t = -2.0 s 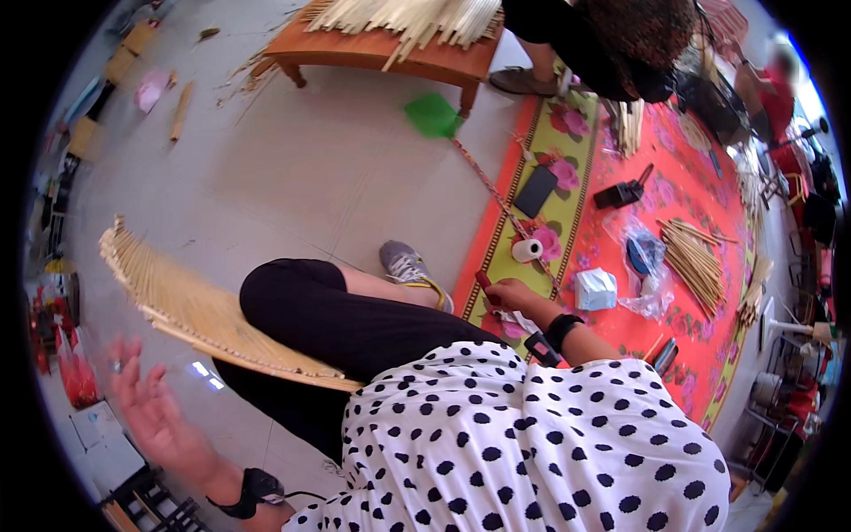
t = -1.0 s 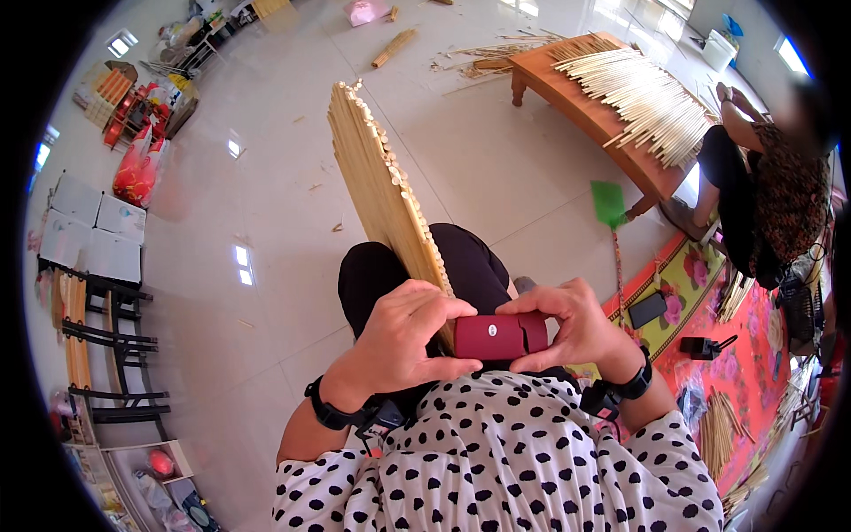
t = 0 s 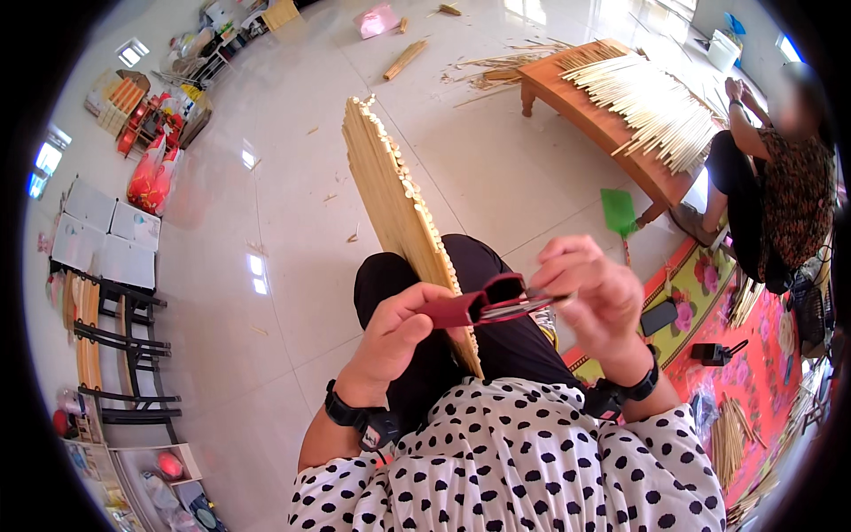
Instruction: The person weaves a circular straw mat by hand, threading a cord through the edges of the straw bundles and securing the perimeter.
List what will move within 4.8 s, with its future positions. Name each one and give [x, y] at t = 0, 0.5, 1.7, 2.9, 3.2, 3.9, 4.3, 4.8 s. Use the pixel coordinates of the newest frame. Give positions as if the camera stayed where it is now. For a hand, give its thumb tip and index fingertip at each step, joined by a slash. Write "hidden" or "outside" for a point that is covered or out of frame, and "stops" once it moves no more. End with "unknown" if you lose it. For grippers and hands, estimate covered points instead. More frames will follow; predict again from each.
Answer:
maroon glasses case: [463, 307] [472, 290] [596, 425] hidden hidden hidden hidden hidden
red-framed folding glasses: [516, 309] [542, 347] hidden [493, 308] [482, 307] [453, 300] [444, 295] [371, 287]
left hand: [424, 322]/[459, 301] [444, 313]/[451, 279] [485, 312]/[497, 294] [495, 322]/[482, 291] [476, 314]/[472, 289] [451, 318]/[444, 280] [426, 313]/[419, 275] [392, 308]/[391, 272]
right hand: [546, 306]/[553, 289] [564, 323]/[550, 324] [596, 432]/[598, 432] [509, 295]/[507, 280] [490, 313]/[490, 293] [454, 323]/[450, 275] [451, 319]/[448, 276] [446, 295]/[443, 256]

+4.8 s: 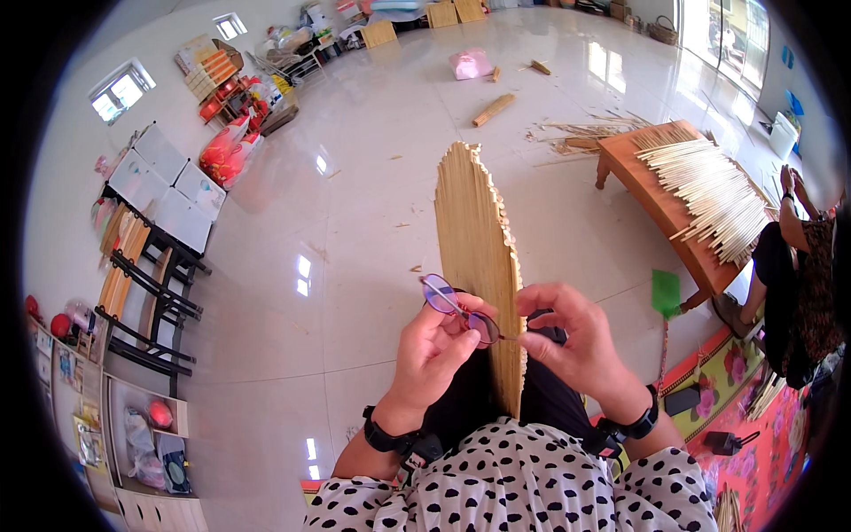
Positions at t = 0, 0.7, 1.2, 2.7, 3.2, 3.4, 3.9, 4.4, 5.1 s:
red-framed folding glasses: [460, 311] [490, 358] [501, 364] [473, 285] [448, 337] [457, 332] [517, 305] [509, 408] [521, 331]
left hand: [474, 333]/[480, 303] [482, 339]/[471, 301] [446, 343]/[420, 342] [369, 312]/[377, 305] [379, 301]/[383, 302] [346, 304]/[354, 298] [437, 332]/[426, 288] [519, 326]/[527, 312] [448, 315]/[450, 321]
right hand: [521, 331]/[526, 299] [515, 325]/[518, 319] [522, 332]/[520, 327] [543, 279]/[563, 259] [486, 330]/[490, 317] [501, 318]/[501, 309] [580, 279]/[571, 268] [529, 329]/[500, 331] [594, 303]/[580, 325]

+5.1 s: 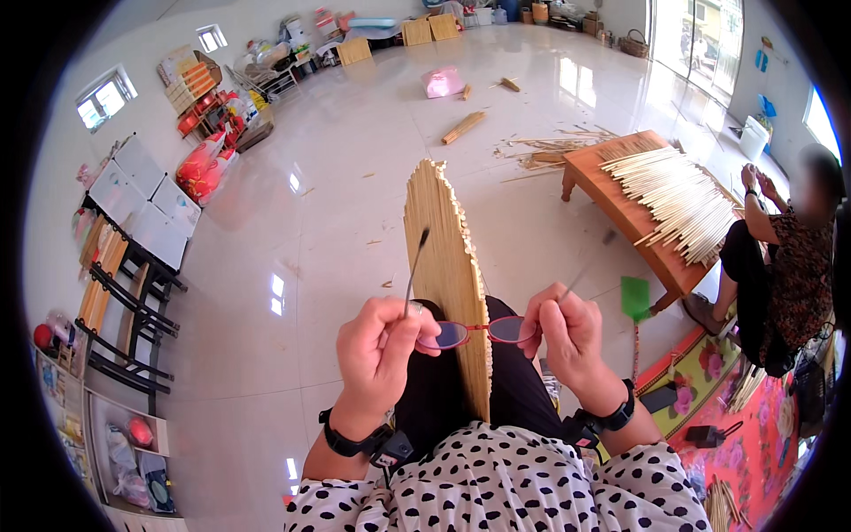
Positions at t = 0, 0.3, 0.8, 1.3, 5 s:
red-framed folding glasses: [477, 329] [490, 384] [502, 496] outside hidden
left hand: [409, 314]/[412, 321] [382, 451]/[362, 413] outside outside unknown
right hand: [546, 301]/[535, 323] [608, 417]/[586, 373] outside/[637, 475] outside outside

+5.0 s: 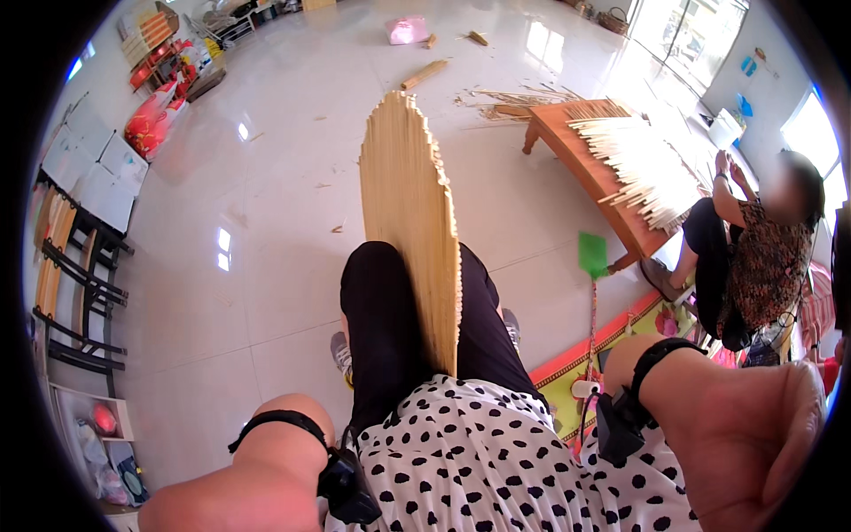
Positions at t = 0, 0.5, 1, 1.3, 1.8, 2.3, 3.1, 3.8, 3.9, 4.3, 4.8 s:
round straw mat: [415, 217] [415, 217] [406, 215] [404, 216] [383, 171] [383, 198] [392, 207] [393, 204] [391, 205] [382, 222] [382, 215]
needle with white cord: hidden hidden hidden hidden [434, 197] [418, 220] [391, 261] [279, 254] [272, 255] [282, 263] [330, 223]
right hand: [691, 517]/[674, 500] [734, 353]/[724, 304] [437, 169]/[443, 171] [450, 178]/[447, 177] [451, 208]/[451, 192] [454, 258]/[459, 235] [455, 260]/[461, 235] [459, 254]/[462, 232] [455, 258]/[459, 234] [433, 291]/[443, 257] [400, 329]/[400, 284]

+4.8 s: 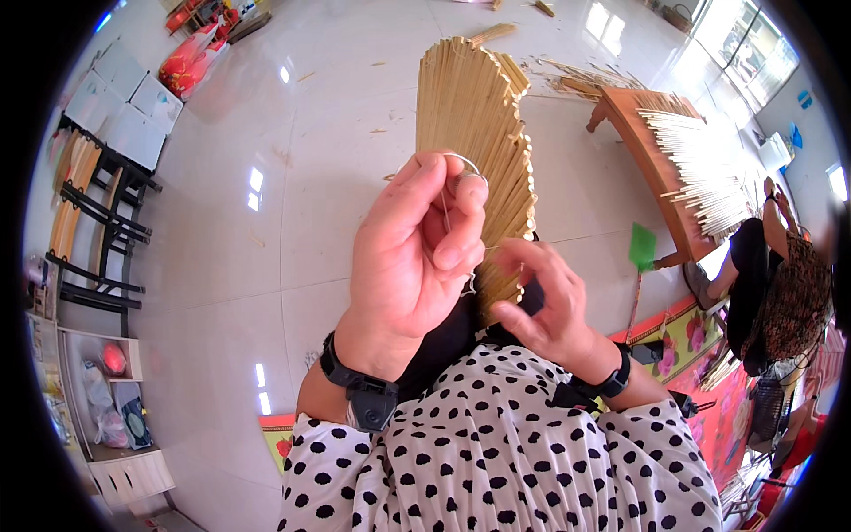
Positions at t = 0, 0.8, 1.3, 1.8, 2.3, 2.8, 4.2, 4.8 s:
round straw mat: [481, 166] [481, 166] [481, 166] [475, 170] [465, 173] [470, 165] [413, 195] [417, 197]
needle with white cord: [468, 165] [518, 285] [478, 272] [322, 284] [388, 275] [480, 242] [405, 270] [396, 267]
left hand: [421, 160]/[450, 164] [484, 291]/[498, 280] [434, 257]/[440, 255] [224, 242]/[241, 229] [374, 242]/[384, 223] [483, 255]/[484, 261] [379, 294]/[382, 297] [361, 273]/[368, 277]
right hand: [494, 298]/[505, 249] [522, 297]/[513, 297] [531, 280]/[532, 273] [532, 217]/[535, 203] [523, 259]/[535, 218] [502, 279]/[532, 219] [460, 339]/[430, 286] [490, 357]/[454, 316]

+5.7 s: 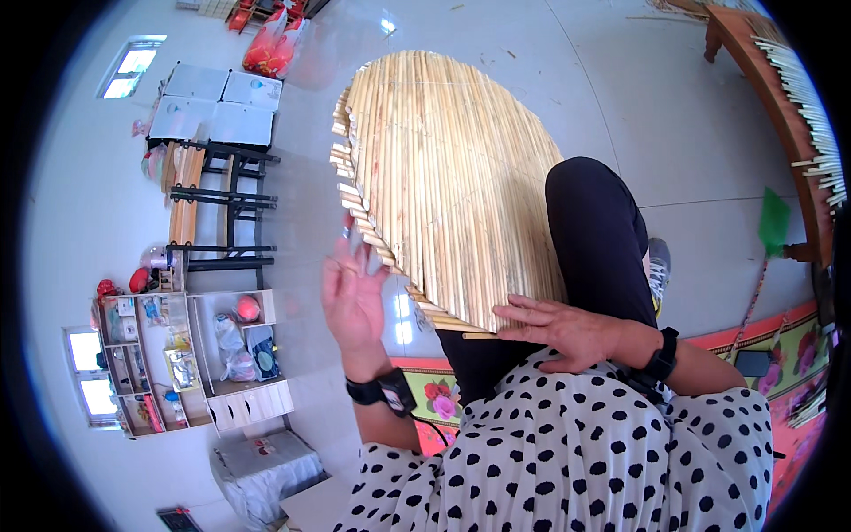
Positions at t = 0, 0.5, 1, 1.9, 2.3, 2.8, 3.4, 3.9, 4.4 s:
round straw mat: [449, 186] [450, 195] [443, 205] [471, 178] [473, 176] [493, 167] [501, 145] [482, 150] [485, 152]
needle with white cord: [381, 213] [372, 174] [392, 170] [375, 259] [418, 286] [425, 285] [407, 292] [400, 309] [442, 290]
left hand: [346, 265]/[355, 262] [375, 184]/[382, 189] [386, 199]/[390, 203] [335, 223]/[355, 224] [388, 246]/[398, 250] [402, 258]/[409, 263] [387, 284]/[393, 290] [371, 293]/[376, 272] [414, 272]/[425, 251]
right hand: [545, 366]/[504, 335] [522, 362]/[499, 308] [503, 352]/[485, 281] [505, 274]/[522, 218] [483, 172]/[527, 161] [499, 140]/[521, 137] [558, 130]/[572, 106] [498, 150]/[532, 126] [509, 285]/[534, 203]

